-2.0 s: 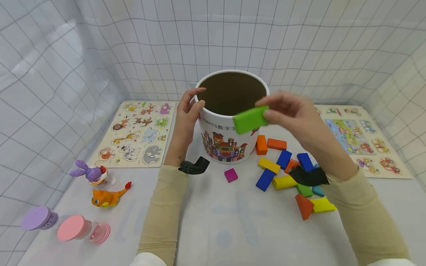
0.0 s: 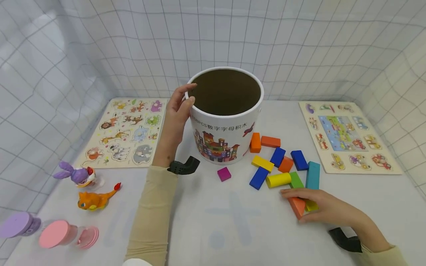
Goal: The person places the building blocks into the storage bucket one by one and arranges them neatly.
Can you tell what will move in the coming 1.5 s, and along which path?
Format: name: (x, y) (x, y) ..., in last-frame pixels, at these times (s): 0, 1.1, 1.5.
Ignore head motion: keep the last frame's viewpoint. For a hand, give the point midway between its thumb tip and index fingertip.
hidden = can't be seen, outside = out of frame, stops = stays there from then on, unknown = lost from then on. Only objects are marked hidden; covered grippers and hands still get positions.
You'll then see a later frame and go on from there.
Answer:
orange triangular block: (298, 206) (250, 90) (225, 88)
right hand: (283, 207) (244, 86) (215, 86)

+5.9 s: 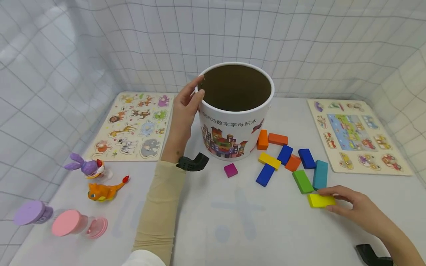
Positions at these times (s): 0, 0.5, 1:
yellow flat block: (322, 200) (308, 203) (243, 87)
right hand: (313, 200) (293, 201) (237, 84)

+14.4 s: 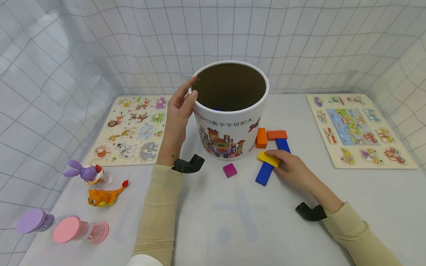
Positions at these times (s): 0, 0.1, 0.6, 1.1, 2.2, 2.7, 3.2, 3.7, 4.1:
yellow flat block: (269, 159) (269, 158) (269, 154) (246, 87) hidden hidden hidden hidden hidden
dark blue block: (264, 174) (264, 174) (264, 174) (264, 174) (264, 174) (263, 171) (266, 159) (244, 80) (224, 92)
right hand: (263, 161) (264, 161) (267, 154) (247, 88) (264, 142) (254, 171) (259, 159) (235, 85) (216, 91)

